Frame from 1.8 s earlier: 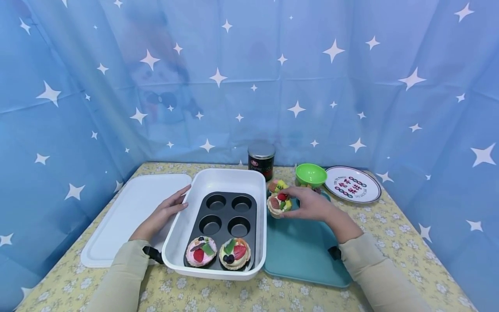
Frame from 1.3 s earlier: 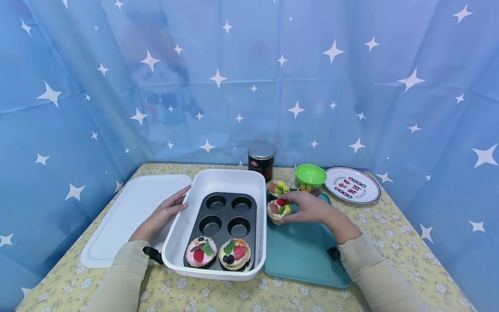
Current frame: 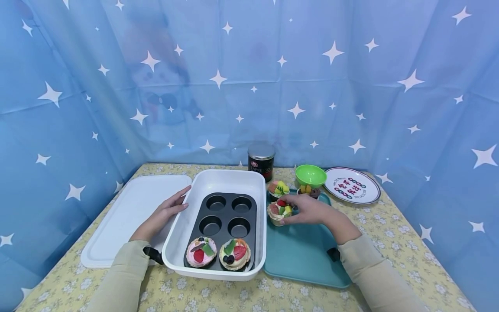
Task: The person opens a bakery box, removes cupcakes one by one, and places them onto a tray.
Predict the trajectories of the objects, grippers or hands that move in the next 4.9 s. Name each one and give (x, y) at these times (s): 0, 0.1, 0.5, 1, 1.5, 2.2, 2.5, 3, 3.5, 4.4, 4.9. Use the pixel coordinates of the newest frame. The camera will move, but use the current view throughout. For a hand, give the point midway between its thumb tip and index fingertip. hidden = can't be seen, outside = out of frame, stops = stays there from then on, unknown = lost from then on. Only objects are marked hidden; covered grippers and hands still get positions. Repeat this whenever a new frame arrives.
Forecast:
right hand: (285, 213) (285, 213) (285, 213) (286, 206) (250, 216) (209, 252) (204, 252) (205, 253) (205, 254) (203, 249) (203, 250)

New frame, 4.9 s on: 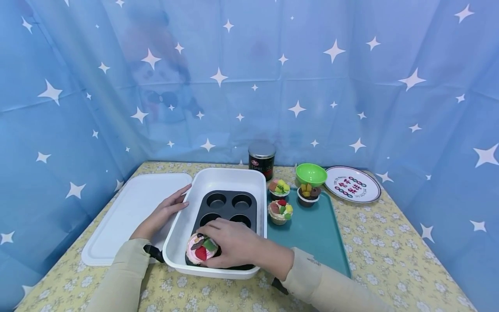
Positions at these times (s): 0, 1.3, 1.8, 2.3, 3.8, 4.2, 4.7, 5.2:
pink frosted strawberry cupcake: (202, 249) (224, 226) (245, 214) (276, 203) (309, 214) stops
right hand: (204, 248) (228, 228) (249, 214) (278, 203) (314, 212) stops

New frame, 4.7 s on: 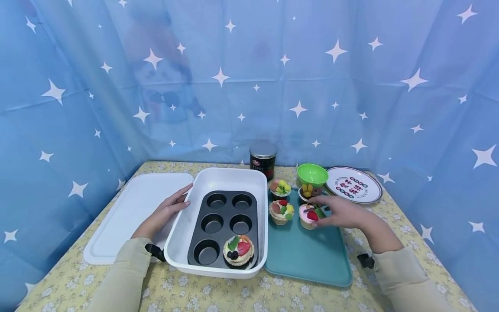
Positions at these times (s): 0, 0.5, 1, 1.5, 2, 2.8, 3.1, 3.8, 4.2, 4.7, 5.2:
right hand: (316, 213) (318, 212) (318, 211) (300, 212) (270, 225) (245, 249) (242, 250) stops

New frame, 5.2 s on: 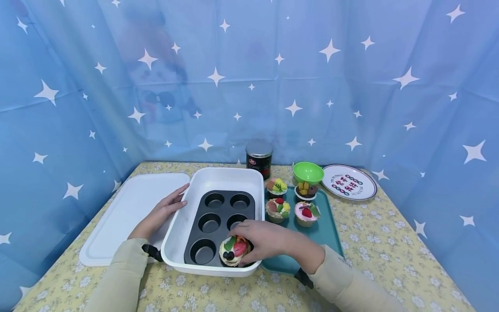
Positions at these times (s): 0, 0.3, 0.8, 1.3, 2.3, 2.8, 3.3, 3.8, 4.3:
cream cupcake with blueberries and strawberry: (235, 251) (235, 251) (235, 252) (234, 252) (234, 250) (236, 245) (244, 230) (252, 223) (272, 215)
right hand: (238, 252) (238, 252) (237, 252) (237, 253) (236, 251) (239, 244) (246, 231) (255, 226) (274, 217)

